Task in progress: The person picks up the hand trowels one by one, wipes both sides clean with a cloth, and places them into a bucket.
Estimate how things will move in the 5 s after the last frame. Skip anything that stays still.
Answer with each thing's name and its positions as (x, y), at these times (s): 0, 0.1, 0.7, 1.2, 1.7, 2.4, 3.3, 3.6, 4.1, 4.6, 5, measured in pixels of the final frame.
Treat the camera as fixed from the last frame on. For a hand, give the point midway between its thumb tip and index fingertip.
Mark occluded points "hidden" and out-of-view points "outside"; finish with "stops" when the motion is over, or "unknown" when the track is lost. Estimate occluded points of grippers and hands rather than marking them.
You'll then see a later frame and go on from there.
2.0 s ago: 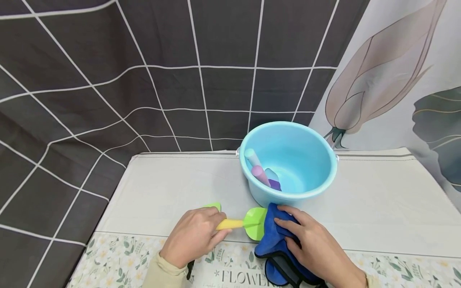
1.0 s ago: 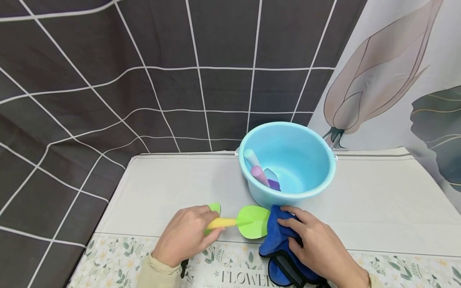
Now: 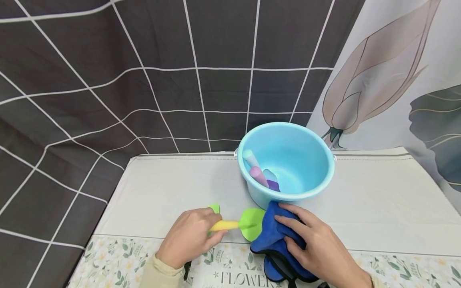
green trowel with yellow handle and blue end: (238, 225) (239, 226) (243, 227) (246, 228) (247, 228) (248, 228) (249, 229) (248, 227) (247, 227) (244, 226) (243, 225)
left hand: (225, 230) (227, 231) (234, 232) (238, 233) (240, 234) (241, 234) (241, 234) (239, 233) (237, 232) (234, 232) (232, 231)
right hand: (282, 231) (282, 232) (276, 233) (274, 236) (273, 237) (272, 237) (276, 235) unknown

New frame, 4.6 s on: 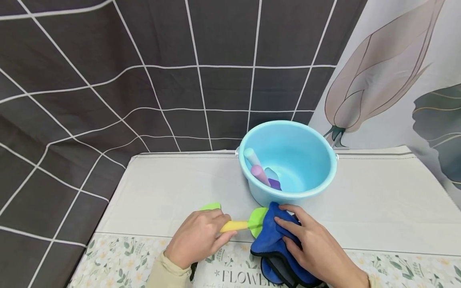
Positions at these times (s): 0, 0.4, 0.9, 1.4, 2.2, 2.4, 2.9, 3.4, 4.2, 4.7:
green trowel with yellow handle and blue end: (246, 225) (245, 224) (243, 225) (240, 224) (236, 225) (235, 225) (237, 226) (240, 228) (244, 231) (244, 231)
blue cloth with black trim: (279, 244) (280, 244) (281, 245) (282, 245) (284, 246) (284, 247) (282, 244) (279, 243) (270, 244) (268, 244)
left hand: (236, 231) (234, 230) (231, 230) (226, 230) (222, 230) (222, 231) (221, 229) (225, 232) (234, 237) (232, 242)
right hand: (282, 231) (283, 231) (284, 232) (285, 232) (287, 232) (287, 232) (285, 232) (281, 234) (271, 242) (268, 241)

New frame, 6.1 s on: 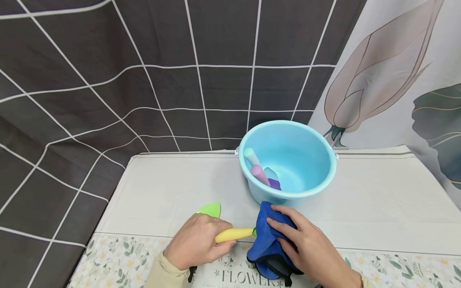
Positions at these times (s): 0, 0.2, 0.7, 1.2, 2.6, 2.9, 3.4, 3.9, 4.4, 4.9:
left hand: (234, 244) (232, 244) (229, 245) (228, 244) (228, 242) (234, 240) (242, 242) (242, 244) stops
right hand: (275, 234) (277, 232) (280, 231) (284, 231) (280, 230) (277, 233) (273, 237) stops

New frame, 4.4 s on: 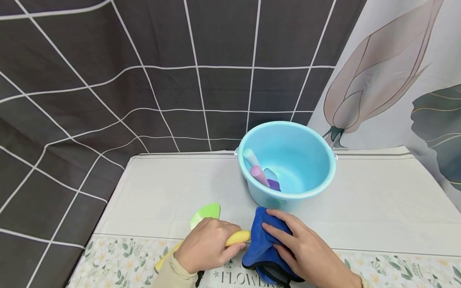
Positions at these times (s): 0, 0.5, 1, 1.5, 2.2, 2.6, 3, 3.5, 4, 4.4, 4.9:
green trowel with yellow handle and blue end: (246, 235) (248, 236) (248, 235) (249, 235) (251, 234) (250, 234) (247, 234) (240, 234) (230, 232) (225, 230) (230, 209)
blue cloth with black trim: (269, 246) (271, 245) (271, 245) (272, 245) (275, 242) (276, 242) (278, 242) (279, 243) stops
left hand: (243, 248) (243, 248) (242, 248) (241, 247) (239, 246) (234, 246) (228, 246) (221, 245) (211, 242) (209, 239) (208, 216)
right hand: (270, 239) (272, 239) (272, 238) (272, 236) (277, 231) (279, 230) (281, 229) stops

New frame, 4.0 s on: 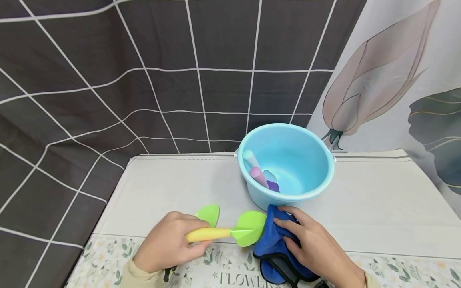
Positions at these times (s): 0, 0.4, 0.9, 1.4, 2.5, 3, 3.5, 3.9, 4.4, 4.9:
green trowel with yellow handle and blue end: (229, 233) (224, 230) (230, 209) (246, 179) (265, 167) (272, 178) (274, 180) (272, 183) stops
left hand: (210, 243) (208, 239) (208, 216) (228, 184) (260, 166) (268, 173) (273, 175) (273, 176) (273, 172) (255, 167)

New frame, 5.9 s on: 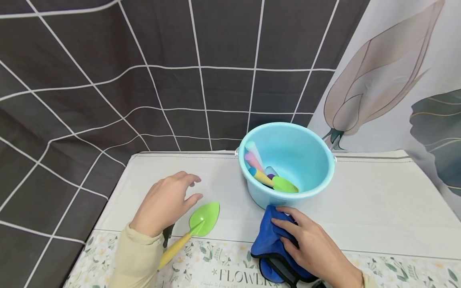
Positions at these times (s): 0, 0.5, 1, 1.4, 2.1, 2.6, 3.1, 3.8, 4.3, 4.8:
green trowel with yellow handle: (192, 232) (192, 232) (192, 232) (192, 232) (192, 232) (191, 232) (189, 228) (209, 229) (223, 233) (235, 230)
blue cloth with black trim: (277, 246) (277, 245) (277, 246) (277, 245) (278, 245) (278, 245) (277, 244) (273, 244) (270, 246) (266, 248)
left hand: (201, 189) (192, 208) (187, 229) (185, 247) (180, 259) (177, 254) (176, 242) (196, 239) (211, 240) (225, 241)

